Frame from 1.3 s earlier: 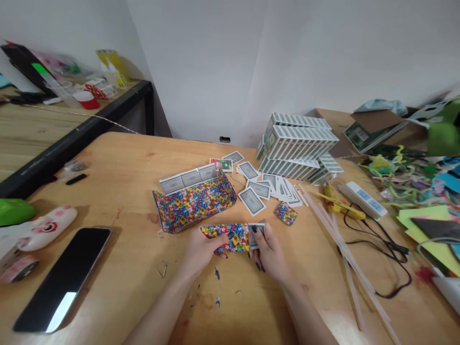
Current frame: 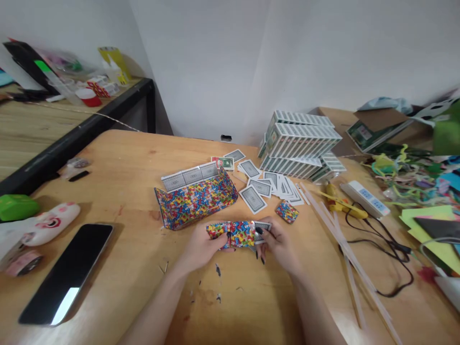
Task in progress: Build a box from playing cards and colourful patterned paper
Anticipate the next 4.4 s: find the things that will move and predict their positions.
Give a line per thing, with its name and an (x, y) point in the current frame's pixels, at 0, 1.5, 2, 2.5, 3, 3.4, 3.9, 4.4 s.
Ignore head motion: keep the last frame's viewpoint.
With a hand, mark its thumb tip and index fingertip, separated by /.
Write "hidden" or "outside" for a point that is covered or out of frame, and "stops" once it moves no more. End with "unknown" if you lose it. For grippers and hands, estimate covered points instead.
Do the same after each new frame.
long colourful patterned card panel: (231, 234) (227, 231) (220, 222) (224, 234) stops
small colourful patterned card sleeve: (287, 212) (287, 212) (288, 212) (281, 219) (281, 220) (280, 220) (277, 218) (281, 219)
grey-backed ace of spades card: (262, 232) (257, 228) (249, 213) (256, 219) stops
left hand: (231, 237)/(236, 229) (232, 234)/(231, 232) (220, 224)/(219, 225) (225, 234)/(232, 230) stops
right hand: (259, 229)/(259, 232) (246, 230)/(251, 231) (282, 220)/(296, 206) (280, 221)/(281, 217) (275, 222)/(275, 219) (275, 223)/(275, 219) (278, 219)/(282, 208) (287, 222)/(273, 213)

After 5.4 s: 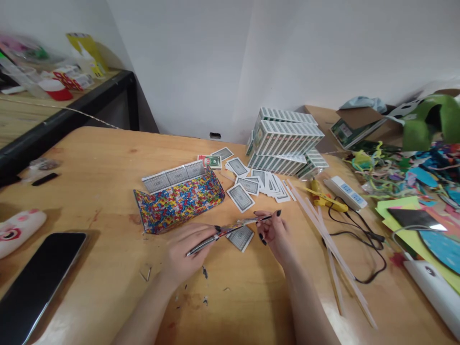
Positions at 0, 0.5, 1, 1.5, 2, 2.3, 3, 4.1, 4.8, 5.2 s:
long colourful patterned card panel: (208, 240) (204, 238) (208, 233) (207, 235) (205, 237) (211, 240) (214, 242) (217, 239) (242, 219) (250, 215)
small colourful patterned card sleeve: (267, 218) (265, 218) (261, 224) (255, 229) (254, 234) (252, 238) (250, 241) (260, 222) (230, 262) (225, 244)
grey-backed ace of spades card: (244, 223) (242, 221) (243, 226) (237, 230) (231, 234) hidden hidden hidden hidden hidden
left hand: (212, 239)/(219, 235) (210, 237)/(217, 232) (209, 235)/(209, 236) (208, 237)/(210, 233) (211, 238)/(215, 234) (214, 237)/(211, 241) (215, 236)/(211, 240) (212, 240)/(222, 238) (225, 255)/(243, 249) (206, 244)/(226, 225)
right hand: (274, 211)/(257, 215) (274, 214)/(254, 217) (262, 226)/(265, 203) (250, 236)/(255, 217) (242, 240)/(241, 237) (239, 242)/(239, 246) (237, 243)/(240, 253) (254, 228)/(257, 214) (248, 224)/(242, 217) (254, 221)/(248, 222)

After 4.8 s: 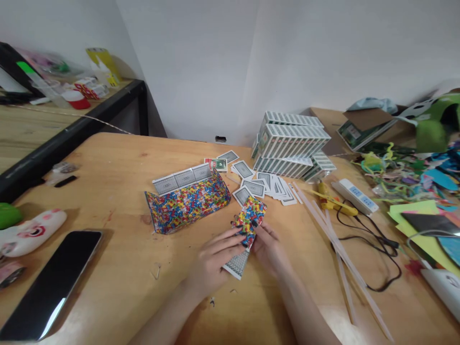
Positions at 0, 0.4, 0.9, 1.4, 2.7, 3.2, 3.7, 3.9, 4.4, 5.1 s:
long colourful patterned card panel: (249, 220) (256, 217) (254, 216) (221, 221) (223, 237) (231, 243) (230, 240) (222, 229) (223, 244) (239, 270)
small colourful patterned card sleeve: (236, 262) (232, 244) (238, 249) (255, 229) (265, 232) (202, 209) (206, 206) (192, 202) (216, 200) (261, 238)
left hand: (232, 255)/(250, 250) (213, 244)/(232, 226) (231, 251)/(247, 237) (216, 224)/(214, 223) (219, 237)/(226, 233) (208, 223)/(214, 210) (216, 226)/(219, 223) (203, 220)/(208, 217) (216, 227)/(217, 229) (243, 269)/(250, 257)
right hand: (254, 225)/(248, 219) (260, 222)/(254, 224) (262, 222)/(253, 230) (259, 222)/(267, 216) (258, 234)/(261, 231) (236, 256)/(228, 240) (240, 253)/(228, 242) (247, 246)/(237, 229) (232, 244)/(233, 255) (268, 227)/(258, 214)

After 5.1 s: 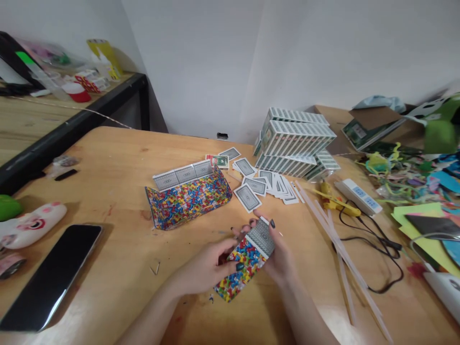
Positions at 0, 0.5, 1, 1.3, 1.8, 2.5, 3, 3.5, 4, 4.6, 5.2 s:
long colourful patterned card panel: (239, 269) (234, 248) (231, 244) (229, 241) (226, 238) (227, 241) (226, 240) (223, 238) (223, 238) (226, 241) (224, 242)
small colourful patterned card sleeve: (262, 237) (262, 234) (280, 226) (283, 229) (271, 221) (268, 220) stops
grey-backed ace of spades card: hidden hidden (254, 232) (252, 230) (250, 227) (251, 229) (249, 228) (245, 226) (247, 227) (248, 232) (246, 231)
left hand: (243, 268)/(250, 256) (244, 265)/(242, 228) (238, 253)/(238, 225) (236, 249)/(234, 223) (232, 246)/(232, 220) (232, 248)/(234, 224) (231, 246)/(233, 221) (229, 244)/(229, 221) (231, 247)/(232, 224) (235, 248)/(239, 233) (232, 251)/(239, 234)
right hand: (270, 226)/(260, 213) (261, 225)/(259, 220) (290, 215)/(282, 213) (312, 217)/(282, 212) (278, 216)/(278, 213) (275, 216)/(274, 206) (275, 217)/(272, 206) (273, 216)/(273, 205) (270, 218)/(268, 206) (270, 219)/(267, 212) (277, 217)/(265, 210)

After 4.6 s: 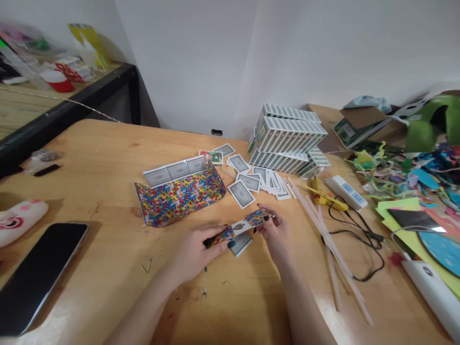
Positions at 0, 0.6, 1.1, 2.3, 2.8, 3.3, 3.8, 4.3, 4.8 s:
small colourful patterned card sleeve: (258, 218) (258, 216) (265, 208) (261, 206) (259, 209) (262, 209) stops
left hand: (227, 243)/(232, 228) (225, 246)/(232, 229) (223, 240)/(226, 222) stops
right hand: (262, 214)/(260, 208) (269, 212)/(258, 206) (274, 209)/(267, 199) (264, 212)/(266, 196) (262, 212)/(262, 209) (268, 210)/(266, 208) (268, 210)/(266, 209) (271, 212)/(270, 208) (270, 211)/(269, 206)

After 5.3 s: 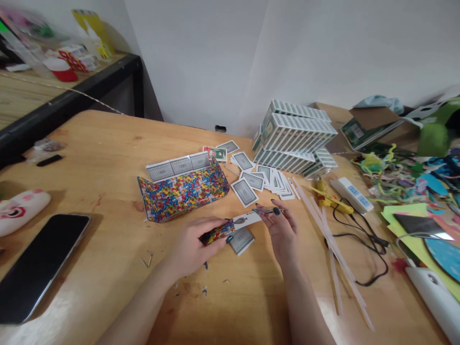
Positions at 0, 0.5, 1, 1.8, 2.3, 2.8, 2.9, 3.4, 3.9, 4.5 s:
small colourful patterned card sleeve: (267, 211) (268, 211) (270, 212) (271, 213) (271, 215) (270, 215) (269, 215) (270, 217) (264, 218) (251, 222)
grey-backed ace of spades card: (246, 219) (245, 219) (246, 218) (247, 224) (247, 224) (245, 224) (245, 223) (246, 226) (243, 226) (236, 229)
right hand: (276, 212)/(276, 203) (274, 212)/(274, 207) (279, 215)/(278, 209) (276, 220)/(279, 206) (276, 220)/(271, 199) (272, 225)/(272, 199) (273, 225)/(271, 200) (275, 228)/(271, 202) (267, 231)/(265, 203) (253, 236)/(255, 206)

